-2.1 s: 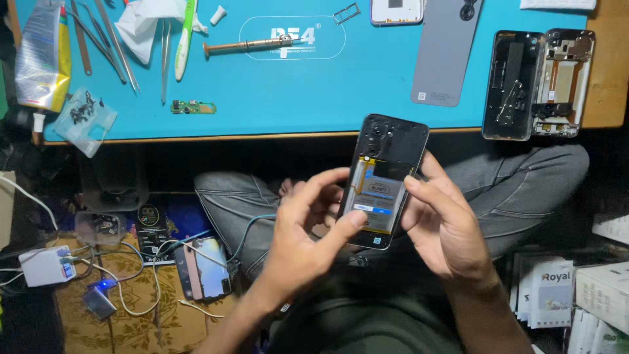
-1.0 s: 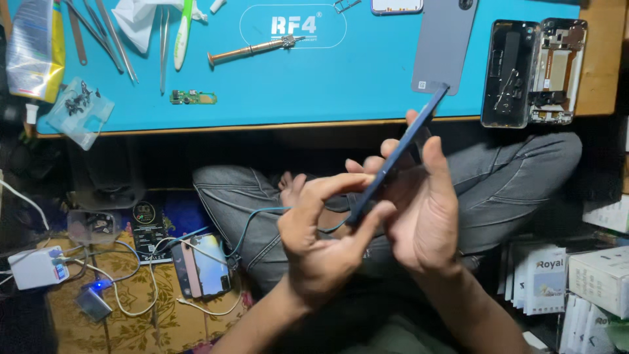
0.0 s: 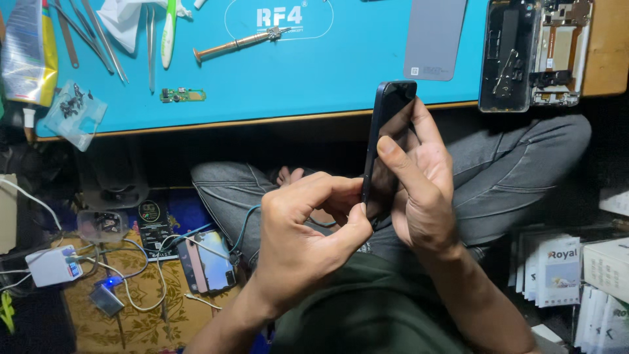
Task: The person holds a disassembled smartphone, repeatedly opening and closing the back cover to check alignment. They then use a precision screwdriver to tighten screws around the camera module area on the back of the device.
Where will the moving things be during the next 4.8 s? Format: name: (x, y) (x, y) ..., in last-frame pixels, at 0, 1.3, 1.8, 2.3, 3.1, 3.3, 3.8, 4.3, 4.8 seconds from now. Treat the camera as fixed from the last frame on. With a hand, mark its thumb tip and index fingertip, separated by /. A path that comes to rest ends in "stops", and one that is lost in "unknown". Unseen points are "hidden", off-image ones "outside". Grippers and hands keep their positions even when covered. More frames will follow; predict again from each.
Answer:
dark blue smartphone with exposed battery: (387, 152) (376, 207) (373, 204) (371, 196) (367, 148) (367, 149) (356, 150) (345, 162) (358, 163)
left hand: (362, 207)/(368, 188) (335, 218)/(353, 206) (334, 224)/(347, 211) (336, 217)/(338, 203) (342, 189)/(352, 159) (347, 193)/(353, 166) (339, 189)/(344, 179) (322, 155)/(320, 117) (323, 167)/(332, 140)
right hand: (383, 141)/(396, 92) (347, 238)/(372, 160) (344, 247)/(377, 161) (340, 235)/(366, 155) (367, 128)/(381, 94) (366, 128)/(379, 94) (352, 133)/(365, 84) (337, 167)/(355, 104) (332, 176)/(366, 116)

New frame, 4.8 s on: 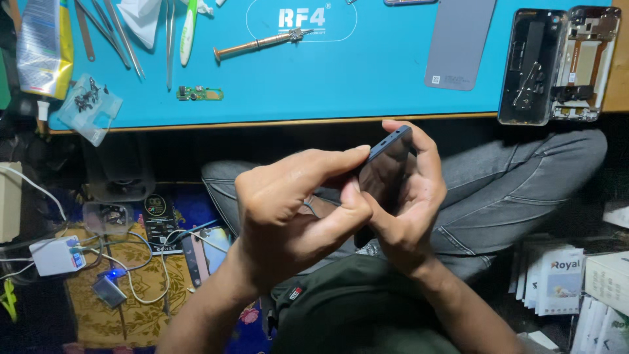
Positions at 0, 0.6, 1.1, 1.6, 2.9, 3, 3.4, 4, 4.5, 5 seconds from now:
dark blue smartphone with exposed battery: (384, 177) (389, 177) (393, 167) (386, 165) (393, 213) (392, 211) (385, 206) (379, 191) (396, 110) (404, 117)
left hand: (352, 181)/(363, 155) (354, 186)/(361, 176) (358, 178)/(372, 148) (358, 176)/(372, 159) (330, 190)/(349, 177) (349, 214)/(376, 187) (348, 222)/(379, 168) (339, 197)/(363, 154) (370, 184)/(373, 149) (358, 177)/(364, 177)
right hand: (354, 186)/(390, 128) (351, 214)/(392, 134) (355, 196)/(393, 123) (354, 196)/(387, 127) (369, 264)/(381, 164) (359, 255)/(386, 162) (356, 248)/(386, 164) (353, 252)/(422, 91) (420, 68)/(407, 90) (414, 77)/(416, 100)

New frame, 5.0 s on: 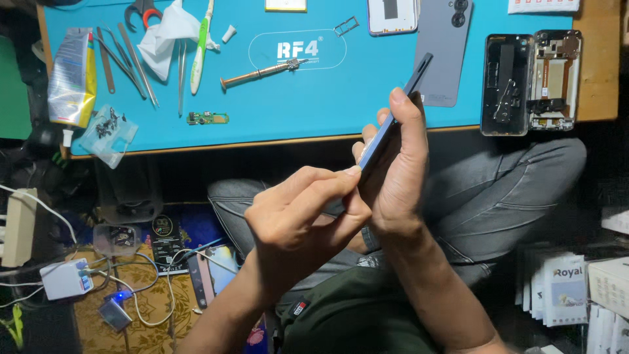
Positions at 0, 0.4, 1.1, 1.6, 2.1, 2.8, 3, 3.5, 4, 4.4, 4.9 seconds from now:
dark blue smartphone with exposed battery: (389, 128) (395, 128) (374, 160) (368, 175) (381, 168) (372, 200) (365, 200) (385, 123) (402, 131) (388, 190) (371, 190)
left hand: (351, 181)/(356, 181) (356, 186)/(367, 150) (370, 153)/(363, 165) (353, 149)/(360, 112) (347, 161)/(355, 160) (340, 200)/(368, 168) (341, 181)/(350, 163) (367, 199)/(363, 177) (364, 173)/(374, 136) (348, 207)/(363, 187) (389, 284)/(343, 137)
right hand: (396, 94)/(400, 114) (412, 99)/(417, 70) (377, 139)/(398, 91) (361, 154)/(378, 97) (345, 186)/(389, 111) (357, 242)/(374, 128) (354, 244)/(359, 125) (407, 84)/(374, 122) (410, 124)/(467, 66) (422, 149)/(363, 175) (409, 170)/(347, 176)

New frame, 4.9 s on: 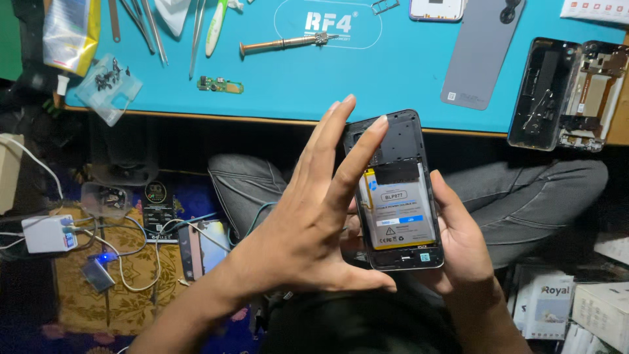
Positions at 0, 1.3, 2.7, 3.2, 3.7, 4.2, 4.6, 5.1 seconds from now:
dark blue smartphone with exposed battery: (393, 191) (402, 184) (407, 179) (415, 176) (407, 171) (398, 178) stops
left hand: (400, 292)/(379, 130) (424, 302)/(367, 169) (423, 278)/(358, 143) (414, 253)/(365, 149) (402, 243)/(358, 157) (400, 248)/(357, 162) (400, 245)/(361, 161) (400, 243)/(361, 163)
right hand: (434, 174)/(366, 171) (454, 182)/(389, 163) (425, 193)/(378, 159) (433, 196)/(390, 163) (438, 183)/(423, 150) (447, 186)/(422, 146) (441, 190)/(420, 148) (440, 193)/(430, 149)

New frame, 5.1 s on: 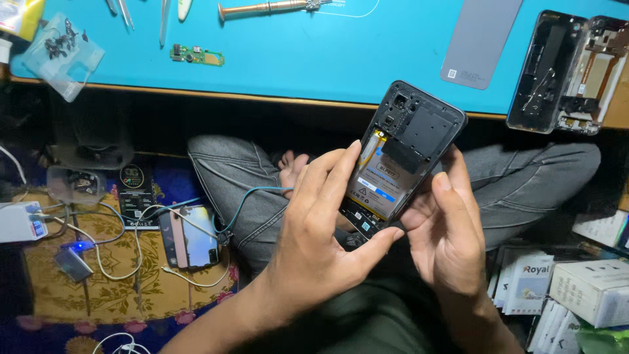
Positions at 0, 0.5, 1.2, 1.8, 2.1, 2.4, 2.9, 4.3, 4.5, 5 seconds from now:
dark blue smartphone with exposed battery: (398, 165) (405, 173) (413, 173) (422, 162) (385, 199) (374, 214) (379, 193) (409, 189) (407, 184) (357, 181)
left hand: (395, 231)/(356, 146) (393, 228)/(364, 155) (413, 238)/(367, 165) (355, 212)/(357, 218) (350, 156)/(364, 144) (360, 142)/(358, 166) (405, 182)/(369, 87) (382, 189)/(384, 168) (379, 183)/(378, 165) (364, 186)/(366, 149)
right hand: (439, 179)/(429, 131) (441, 167)/(434, 127) (461, 150)/(430, 129) (476, 133)/(437, 115) (418, 161)/(387, 146) (401, 174)/(368, 163) (409, 149)/(389, 158) (422, 199)/(433, 179) (418, 198)/(433, 171) (385, 201)/(388, 179)

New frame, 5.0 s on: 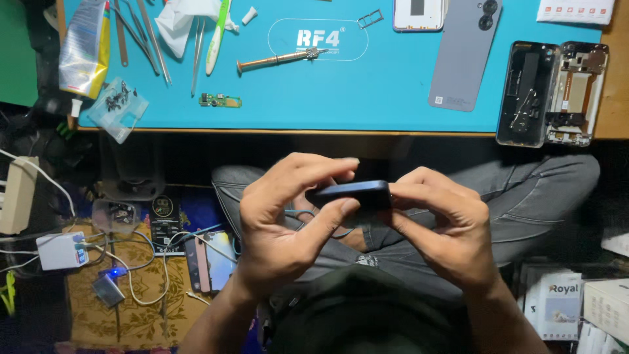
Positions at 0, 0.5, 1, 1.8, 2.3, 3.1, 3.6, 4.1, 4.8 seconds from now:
dark blue smartphone with exposed battery: (352, 195) (365, 193) (375, 209) (389, 199) (382, 200) (383, 215) (385, 210) (395, 199) (399, 190)
left hand: (355, 197)/(352, 166) (312, 180)/(304, 159) (352, 215)/(351, 194) (354, 215)/(360, 176) (352, 219)/(356, 175) (363, 216)/(369, 202) (371, 208)/(368, 195) (392, 199)/(392, 187) (387, 177)/(389, 164)
right hand: (382, 213)/(382, 193) (385, 214)/(403, 178) (404, 215)/(414, 200) (417, 191)/(419, 168) (454, 179)/(417, 167) (388, 226)/(402, 207) (447, 219)/(454, 175) (405, 205)/(418, 189) (396, 199)/(410, 173)

